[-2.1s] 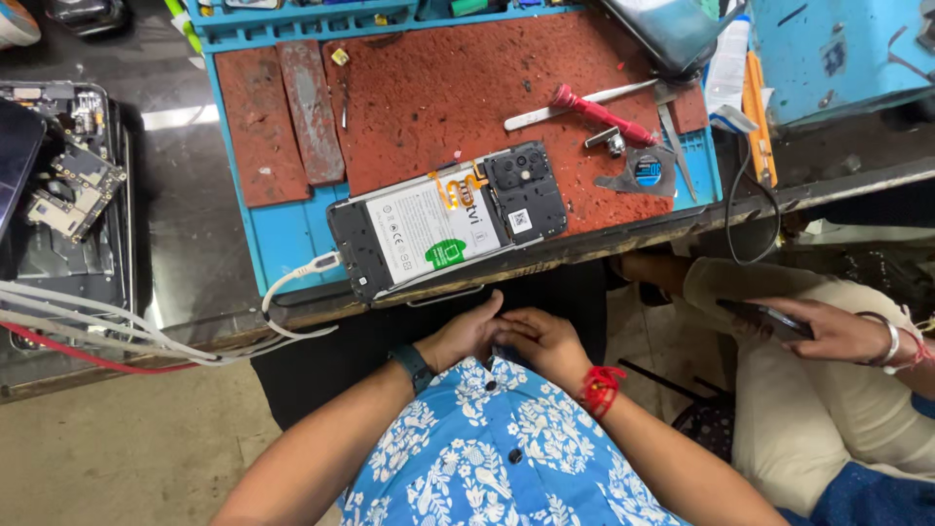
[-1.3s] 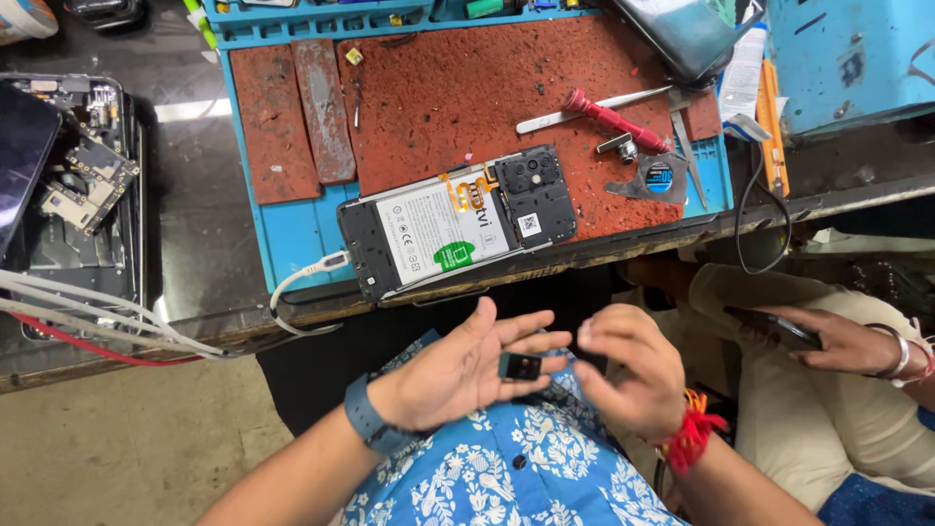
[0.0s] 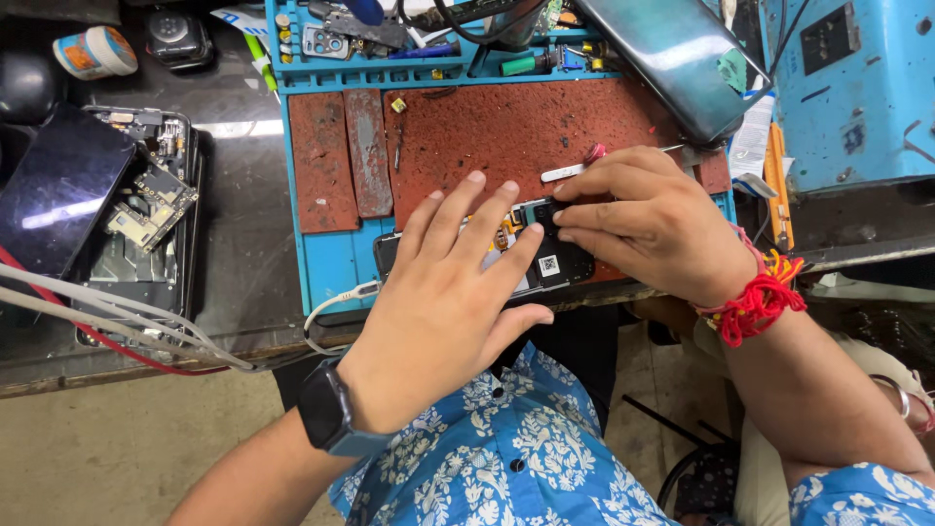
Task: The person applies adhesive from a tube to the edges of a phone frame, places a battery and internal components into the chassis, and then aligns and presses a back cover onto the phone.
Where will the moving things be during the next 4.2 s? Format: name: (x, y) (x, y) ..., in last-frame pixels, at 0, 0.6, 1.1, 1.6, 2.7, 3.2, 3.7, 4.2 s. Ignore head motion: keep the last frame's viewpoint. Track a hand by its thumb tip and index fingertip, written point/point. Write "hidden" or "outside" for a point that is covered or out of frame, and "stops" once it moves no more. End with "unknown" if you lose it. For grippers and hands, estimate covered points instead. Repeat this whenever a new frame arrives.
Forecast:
opened smartphone with exposed battery: (504, 245) (508, 258) (507, 260) (480, 255) (480, 255) (522, 256) (483, 254) (483, 254)
small black and teal camera lens cover: (544, 216) (551, 218) (551, 220) (578, 326) (567, 237) (558, 216) (593, 317) (578, 395)
left hand: (546, 322)/(534, 232) (556, 315)/(527, 213) (559, 314)/(522, 209) (521, 333)/(557, 288) (513, 294)/(518, 252) (532, 251)/(524, 207) (563, 346)/(559, 290) (567, 423)/(565, 385)
right hand: (575, 237)/(563, 217) (580, 237)/(568, 217) (572, 241)/(576, 216) (586, 347)/(634, 310) (582, 255)/(610, 232) (573, 239)/(603, 219) (605, 340)/(696, 329) (594, 424)/(639, 405)

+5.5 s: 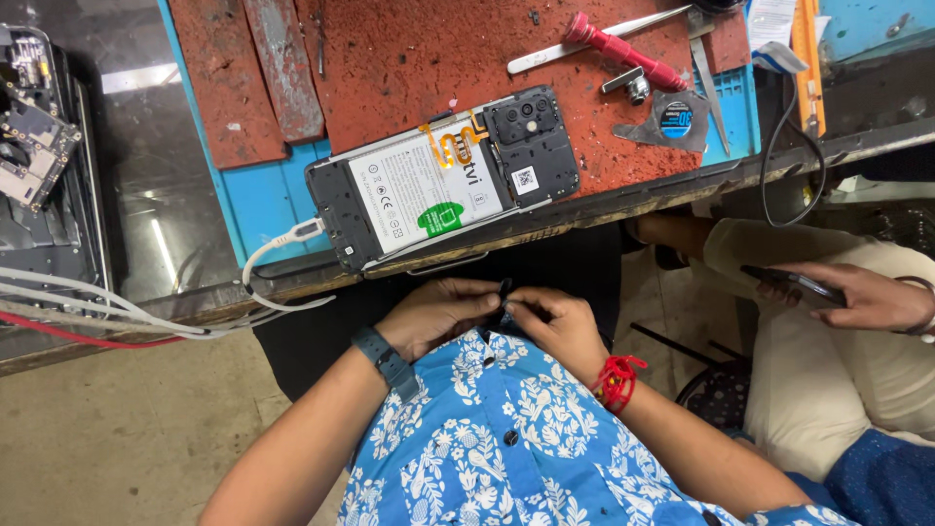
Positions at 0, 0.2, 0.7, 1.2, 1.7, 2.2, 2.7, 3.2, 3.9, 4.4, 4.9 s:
small black and teal camera lens cover: (504, 298) (504, 302) (502, 303) (503, 304) (503, 305) (505, 308) (507, 310) (506, 310) (479, 314) (542, 131) (541, 113)
left hand: (495, 300)/(505, 293) (497, 303)/(506, 296) (497, 308)/(503, 295) (498, 311)/(506, 300) (495, 309)/(506, 300) (495, 312)/(506, 302) (496, 313)/(506, 305) (497, 315)/(504, 306) (475, 333)/(471, 307) (514, 183)/(526, 130) (513, 164)/(530, 110)
right hand: (514, 309)/(511, 296) (511, 308)/(510, 294) (511, 308)/(510, 297) (512, 304)/(510, 295) (511, 306)/(513, 292) (509, 310)/(521, 303) (516, 304)/(540, 294) (510, 313)/(534, 301) (546, 316)/(553, 303) (627, 177)/(646, 168) (600, 158)/(613, 145)

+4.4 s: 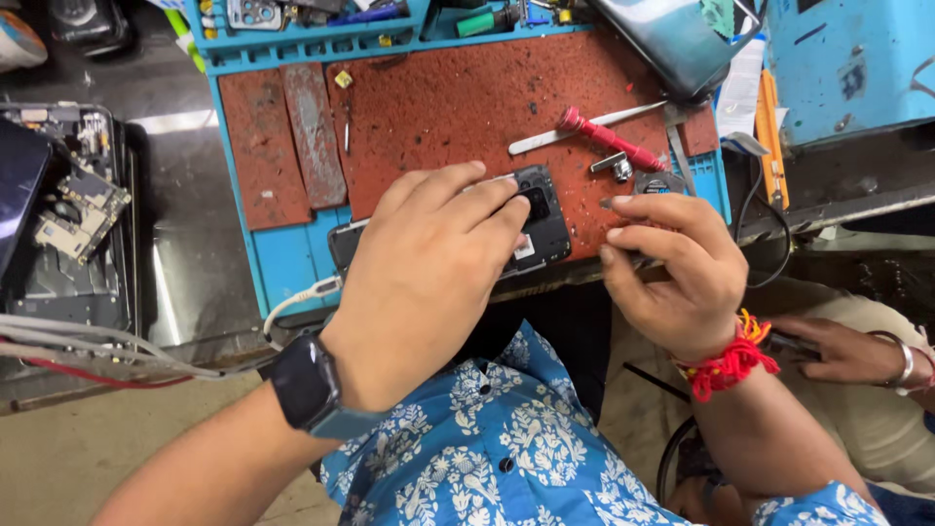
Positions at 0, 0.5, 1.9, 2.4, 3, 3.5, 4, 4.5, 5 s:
opened smartphone with exposed battery: (526, 234) (526, 234) (513, 230) (519, 228) (449, 247) stops
small black and teal camera lens cover: (532, 205) (531, 186) (517, 194) (528, 188) (515, 196) stops
glossy teal phone back cover: (675, 37) (675, 37) (675, 37) (675, 37) (675, 37) (651, 0) (734, 51) (694, 87) (667, 99)
small silver battery with yellow tape: hidden hidden hidden hidden hidden hidden hidden (582, 48) (540, 73)
left hand: (508, 246)/(518, 204) (507, 227)/(523, 182) (490, 239)/(498, 193) (501, 228)/(500, 202) (461, 312)/(445, 292) (349, 344)/(332, 325) (347, 321)/(324, 287) (325, 318)/(305, 287) (519, 109)/(502, 58)
right hand: (607, 239)/(621, 234) (584, 220)/(594, 211) (564, 234)/(538, 186) (595, 219)/(579, 184) (687, 130)/(749, 58) (691, 99)/(762, 4) (789, 145)/(832, 72) (840, 135)/(747, 134) (806, 143)/(729, 137)

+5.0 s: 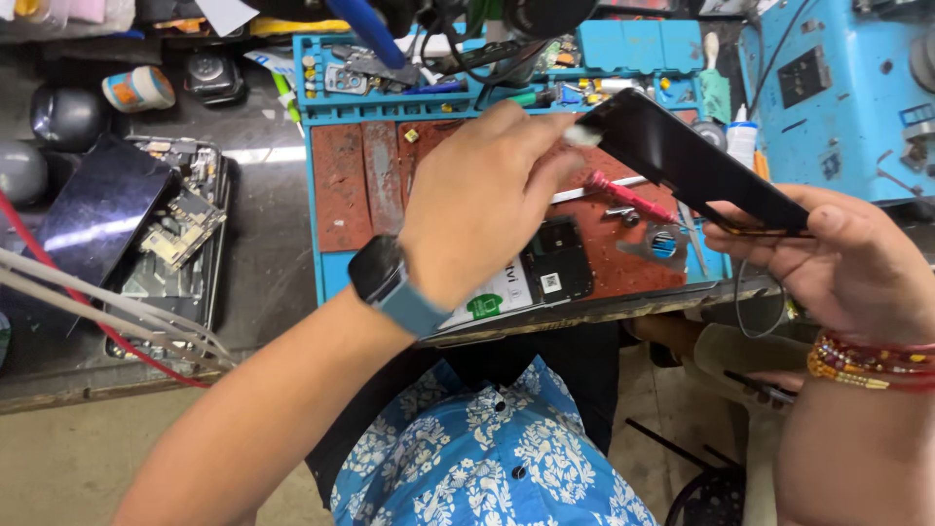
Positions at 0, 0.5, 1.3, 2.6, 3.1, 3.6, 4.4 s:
opened smartphone with exposed battery: (504, 285) (504, 285) (504, 285) (504, 285) (504, 285) (482, 283) (490, 284)
glossy teal phone back cover: (690, 164) (761, 156) (751, 130) (546, 247) (463, 262) (461, 258) (479, 269)
white charging cable: hidden hidden (377, 309) (367, 336) hidden hidden hidden
small silver battery with yellow tape: (581, 134) (559, 169) stops
left hand: (567, 164)/(554, 122) (508, 238)/(505, 210) (385, 332)/(375, 297) (367, 347)/(362, 290) (396, 329)/(350, 265) (415, 331)/(368, 265) (428, 315)/(368, 232)
right hand: (814, 211)/(742, 199) (905, 242)/(779, 240) (799, 224)/(814, 194) (659, 320)/(674, 258) (576, 310)/(557, 252) (567, 312)/(549, 227) (581, 314)/(547, 235)

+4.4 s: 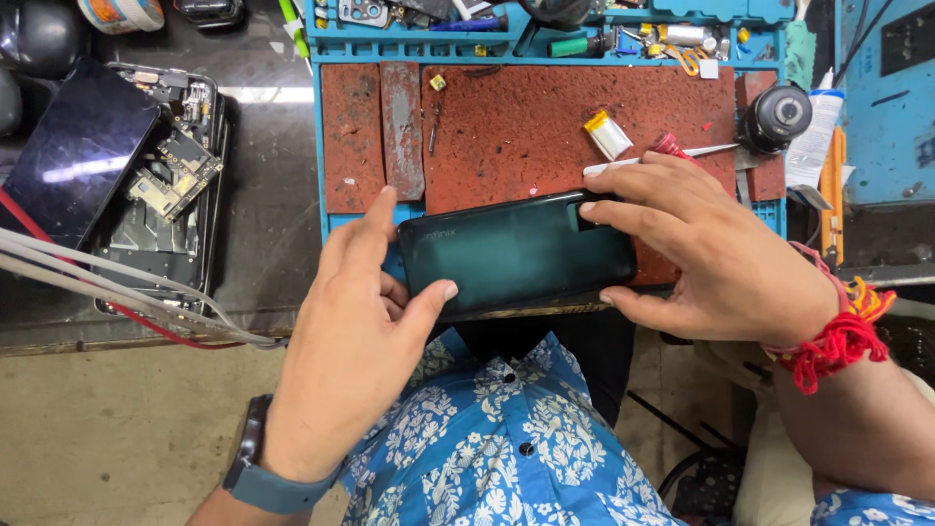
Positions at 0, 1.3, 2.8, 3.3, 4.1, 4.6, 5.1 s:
opened smartphone with exposed battery: (516, 260) (552, 258) (539, 282) (541, 283) (548, 290) (552, 288) (559, 284)
glossy teal phone back cover: (516, 253) (554, 253) (537, 282) (539, 283) (547, 291) (550, 290) (557, 284)
left hand: (444, 290)/(383, 191) (475, 297)/(473, 237) (504, 312)/(507, 278) (507, 314)/(513, 280) (516, 321)/(532, 273) (511, 319)/(535, 262) (544, 315)/(543, 264)
right hand: (612, 301)/(587, 211) (622, 272)/(643, 222) (574, 295)/(574, 270) (573, 298)/(576, 267) (570, 308)/(573, 278) (571, 304)/(580, 271) (575, 298)/(591, 262)

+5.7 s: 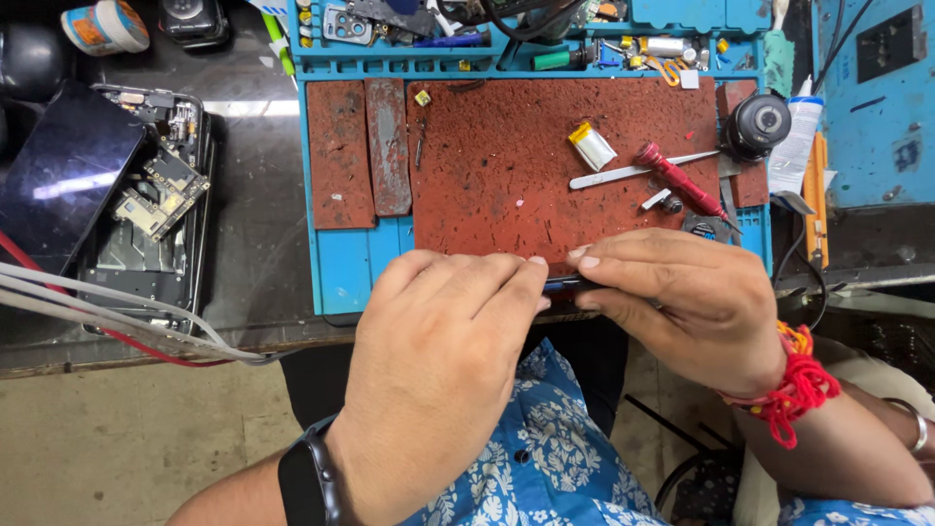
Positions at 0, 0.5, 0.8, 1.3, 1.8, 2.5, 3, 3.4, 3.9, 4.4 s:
opened smartphone with exposed battery: (560, 288) (563, 270) (565, 285) (583, 377) (551, 408) (513, 399) (504, 416) (498, 424) (485, 421) (497, 419)
small black and teal camera lens cover: hidden hidden hidden (589, 364) (531, 385) (468, 362) (454, 384) hidden hidden hidden
glossy teal phone back cover: (560, 289) (563, 272) (565, 288) (586, 380) (551, 411) (513, 402) (504, 419) (495, 425) (482, 423) (496, 422)
left hand: (521, 322)/(535, 265) (506, 305)/(523, 262) (513, 306)/(528, 272) (549, 425)/(538, 391) (522, 382)/(526, 335) (444, 345)/(463, 323) (439, 366)/(457, 344) (463, 397)/(479, 387) (449, 389)/(470, 386) (393, 410)/(419, 385)
right hand: (585, 303)/(585, 266) (601, 285)/(597, 249) (623, 313)/(622, 260) (670, 374)/(647, 325) (591, 380)/(572, 354) (542, 424)/(542, 393) (535, 434)/(529, 404) (516, 469)/(515, 423) (509, 463)/(504, 430) (570, 445)/(563, 412)

